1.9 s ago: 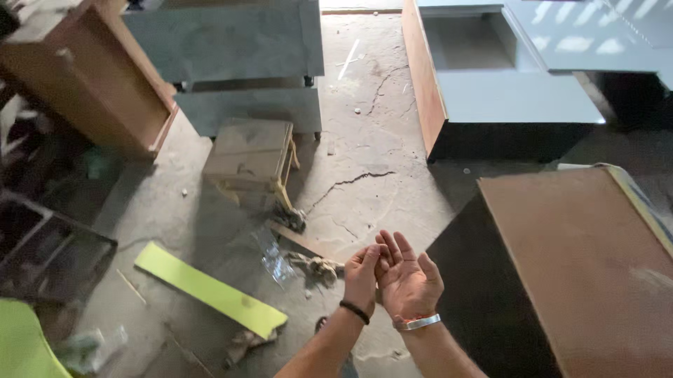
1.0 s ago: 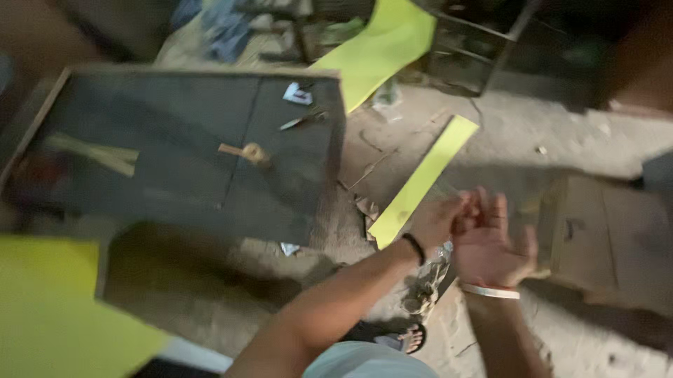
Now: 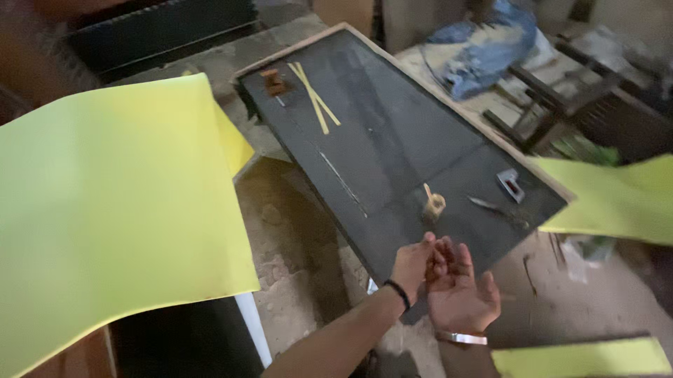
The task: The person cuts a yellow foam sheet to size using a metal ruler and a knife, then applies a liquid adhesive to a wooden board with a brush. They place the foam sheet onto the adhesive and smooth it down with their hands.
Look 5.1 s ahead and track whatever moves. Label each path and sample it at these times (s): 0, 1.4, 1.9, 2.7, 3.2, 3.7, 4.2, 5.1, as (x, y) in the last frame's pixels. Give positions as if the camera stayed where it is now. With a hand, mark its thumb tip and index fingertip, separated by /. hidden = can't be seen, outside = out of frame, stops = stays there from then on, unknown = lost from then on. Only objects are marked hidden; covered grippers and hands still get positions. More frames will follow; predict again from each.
left hand: (430, 237)/(438, 260) (233, 123)/(245, 133) (151, 131)/(165, 132) (70, 216)/(80, 207) (56, 253)/(78, 241) (67, 253)/(74, 244) (130, 154)/(143, 147) (238, 78)/(246, 77)
right hand: (494, 272)/(463, 247) (261, 108)/(244, 110) (172, 105)/(155, 115) (73, 171)/(60, 189) (54, 201)/(39, 221) (63, 205)/(47, 226) (147, 112)/(132, 124) (261, 53)/(247, 55)

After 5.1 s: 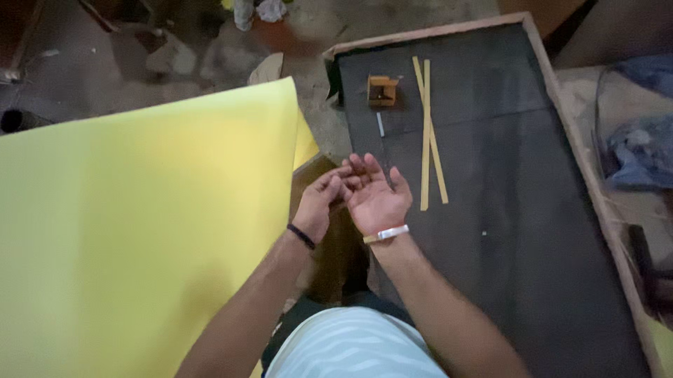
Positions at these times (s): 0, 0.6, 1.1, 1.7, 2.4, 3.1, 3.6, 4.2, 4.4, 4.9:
large yellow foam sheet: (147, 231) (153, 227) (149, 241) (155, 289) (171, 270) (105, 362) stops
long flat metal blade: hidden (335, 30) (335, 30) (335, 30) (335, 30) (335, 30) (335, 30) (341, 42) (341, 38) (331, 25)
left hand: (337, 177)/(350, 172) (313, 151)/(303, 128) (284, 123)/(270, 135) (262, 137)/(263, 154) (265, 139)/(262, 160) (278, 42)/(277, 50) (303, 55)/(304, 60) (304, 79)/(303, 82) (304, 78)/(304, 81) (295, 66)/(295, 71)
right hand: (397, 171)/(369, 160) (416, 132)/(401, 124) (319, 21)/(307, 23) (199, 16)/(196, 23) (207, 7)/(206, 12) (337, 13)/(335, 15) (343, 36)/(347, 41) (346, 37)/(348, 44) (345, 35)/(348, 40) (333, 20)/(334, 23)

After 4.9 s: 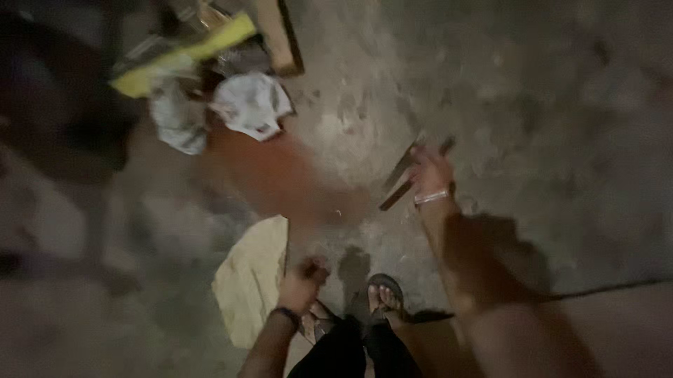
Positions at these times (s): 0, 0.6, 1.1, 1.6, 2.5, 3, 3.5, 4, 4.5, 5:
long flat metal blade: (416, 174) outside hidden hidden hidden hidden hidden hidden hidden hidden
left hand: (323, 272)/(320, 264) outside unknown
right hand: (417, 151)/(415, 146) outside unknown

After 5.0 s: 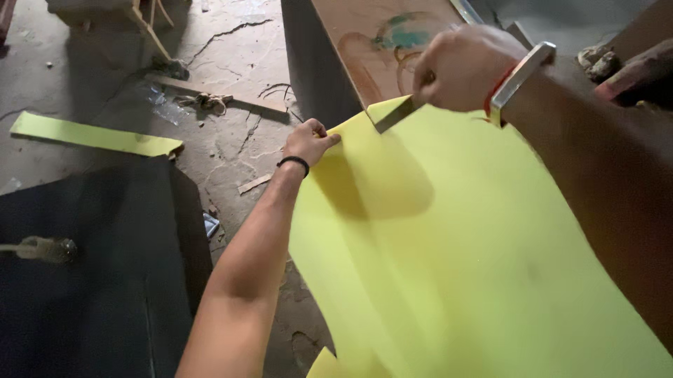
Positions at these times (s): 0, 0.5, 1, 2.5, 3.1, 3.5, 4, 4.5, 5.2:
large yellow foam sheet: (452, 247) (452, 252) (444, 277) (388, 377) outside outside outside outside outside
long flat metal blade: (402, 111) (412, 160) (449, 187) (487, 292) outside outside outside outside outside
left hand: (342, 136)/(325, 135) (343, 271)/(314, 264) outside outside outside outside outside outside outside
right hand: (419, 104)/(416, 107) (425, 157)/(427, 150) (481, 181)/(479, 169) (496, 298)/(493, 278) outside outside outside outside outside

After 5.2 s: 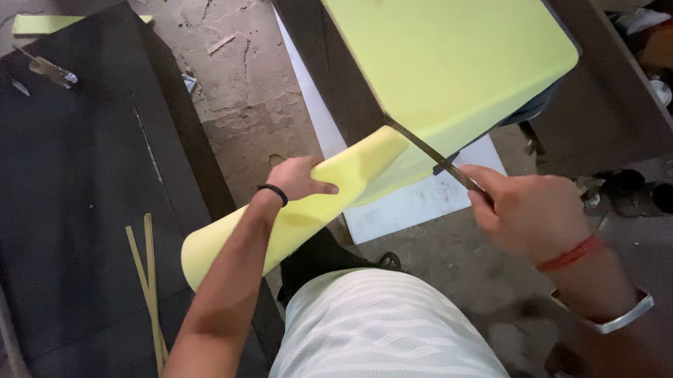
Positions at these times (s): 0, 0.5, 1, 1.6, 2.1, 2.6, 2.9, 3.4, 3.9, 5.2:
large yellow foam sheet: (305, 205) (302, 205) (294, 196) (285, 193) (280, 182) (283, 185) (296, 198) (304, 207) (301, 214) (307, 221)
long flat metal blade: (436, 158) (434, 168) (418, 175) (399, 183) (395, 190) (407, 199) (407, 200) (411, 199) (389, 194) (380, 215)
left hand: (334, 194)/(321, 167) (327, 177)/(307, 157) (318, 167)/(297, 145) (303, 159)/(282, 139) (288, 143)/(265, 121) (275, 125)/(253, 95) (345, 175)/(333, 140) (354, 203)/(348, 173) (346, 191)/(344, 173) (323, 179)/(324, 163)
right hand: (481, 198)/(469, 175) (456, 197)/(446, 176) (442, 205)/(433, 189) (420, 208)/(410, 194) (414, 221)/(409, 203) (421, 224)/(417, 207) (416, 219)/(415, 203) (425, 221)/(426, 205) (396, 202)/(393, 192) (387, 222)/(383, 217)

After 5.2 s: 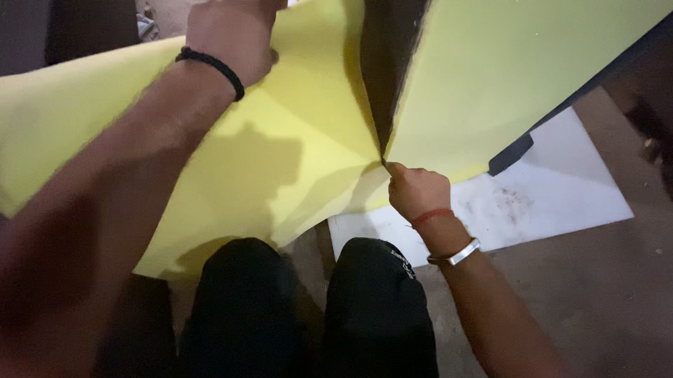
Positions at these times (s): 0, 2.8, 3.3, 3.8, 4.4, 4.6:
large yellow foam sheet: (231, 147) hidden hidden (235, 145) (59, 98) outside
long flat metal blade: (387, 167) (386, 231) (364, 212) (373, 216) (450, 256) (447, 220)
right hand: (401, 180)/(394, 172) (402, 272)/(403, 264) (392, 205)/(386, 205) (396, 214)/(389, 215) (480, 325)/(468, 328) (484, 298)/(471, 311)

